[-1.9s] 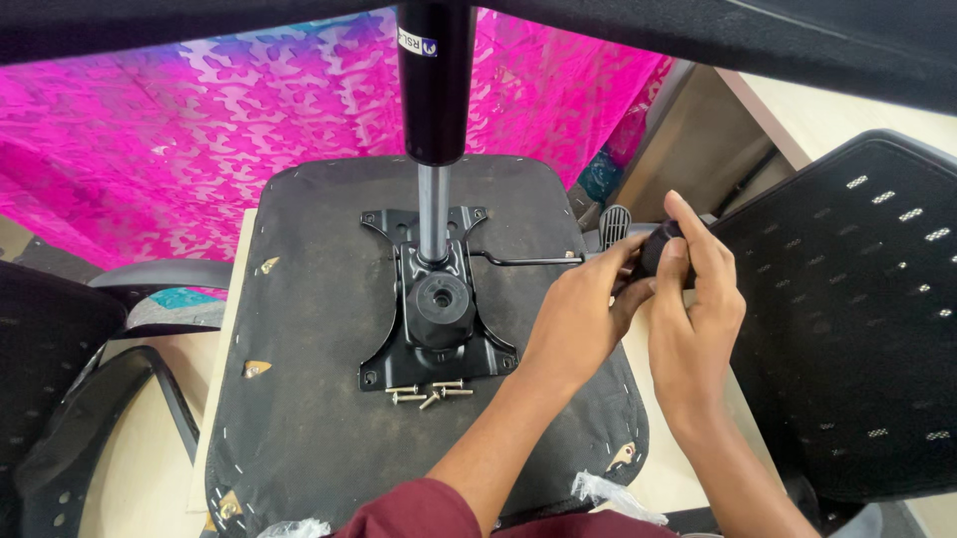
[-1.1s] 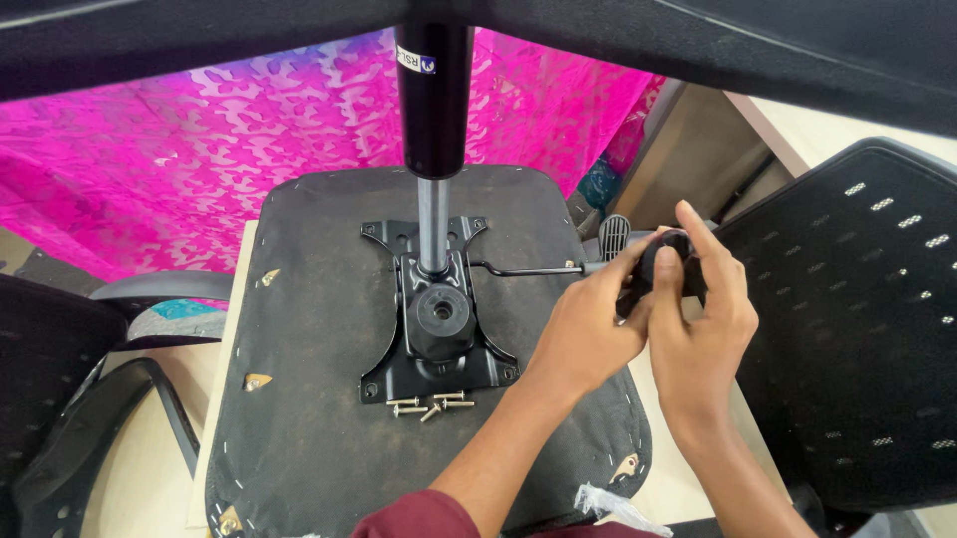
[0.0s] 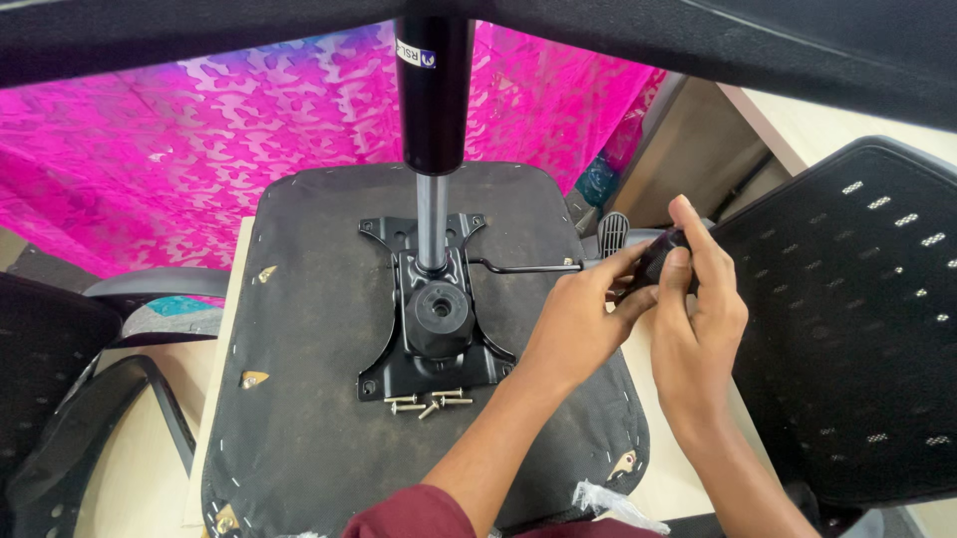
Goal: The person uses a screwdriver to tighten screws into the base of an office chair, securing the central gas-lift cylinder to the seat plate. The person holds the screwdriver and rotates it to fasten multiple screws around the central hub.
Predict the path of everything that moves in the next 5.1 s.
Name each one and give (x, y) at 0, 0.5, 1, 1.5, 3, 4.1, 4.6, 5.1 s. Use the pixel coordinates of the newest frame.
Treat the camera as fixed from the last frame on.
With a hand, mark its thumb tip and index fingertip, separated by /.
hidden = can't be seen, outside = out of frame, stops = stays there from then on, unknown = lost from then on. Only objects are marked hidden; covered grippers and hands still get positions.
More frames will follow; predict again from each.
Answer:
black rounded tool handle: (658, 259) (659, 258) (657, 258) (654, 261) (662, 261) (671, 270) stops
right hand: (671, 254)/(682, 205) (663, 253)/(679, 205) (661, 254)/(672, 208) (650, 251)/(667, 210) (653, 259)/(671, 223) (661, 259)/(686, 218) stops

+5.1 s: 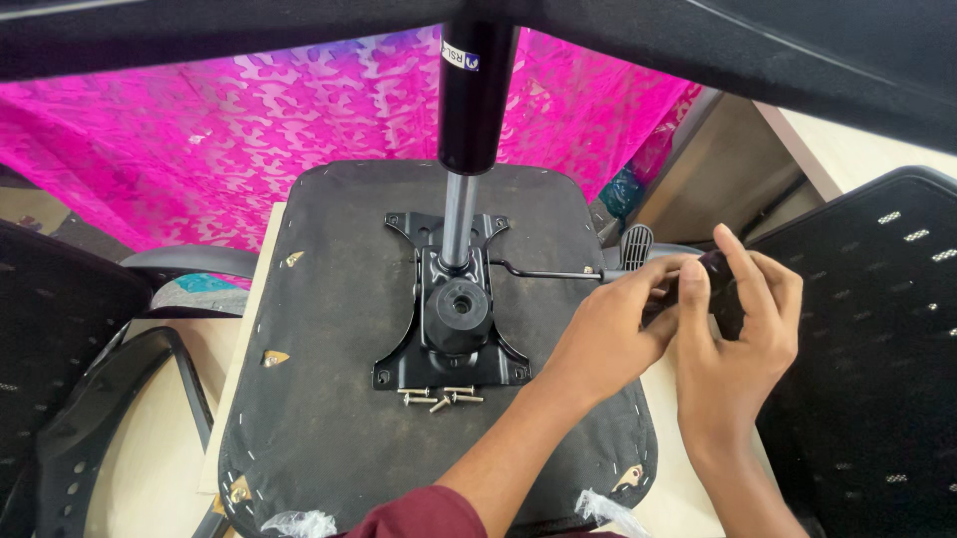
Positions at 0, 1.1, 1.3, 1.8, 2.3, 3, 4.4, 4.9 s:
black rounded tool handle: (704, 279) (697, 287) (694, 284) (694, 288) stops
right hand: (693, 271)/(724, 233) (699, 270)/(721, 231) (709, 276)/(714, 236) (705, 278)/(712, 242) (700, 280)/(707, 246) (688, 273)/(709, 237) (706, 287)/(722, 243) (707, 289)/(712, 249)

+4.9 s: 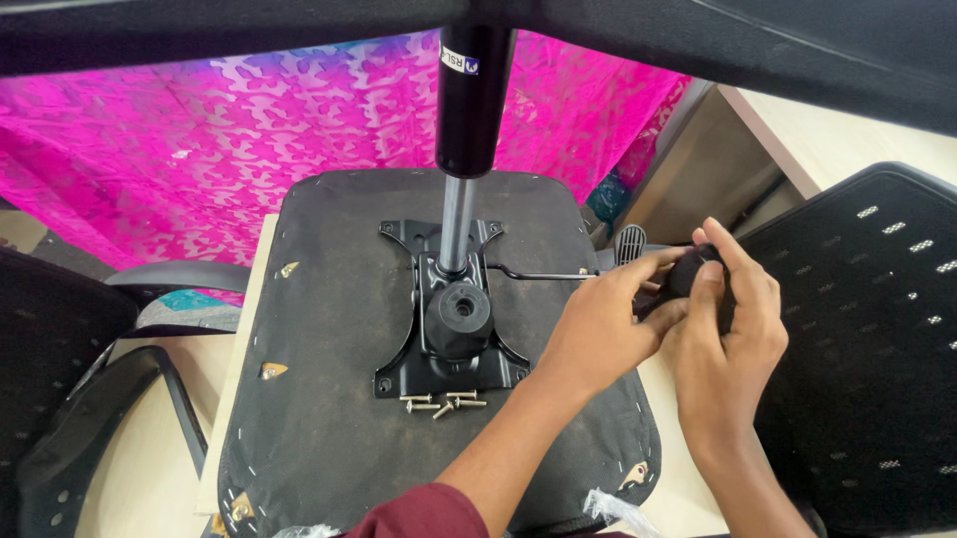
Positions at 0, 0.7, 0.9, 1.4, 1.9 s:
right hand: (706, 271)/(711, 231) (682, 266)/(703, 230) (703, 269)/(718, 227) (712, 261)/(712, 224) (703, 258)/(707, 223)

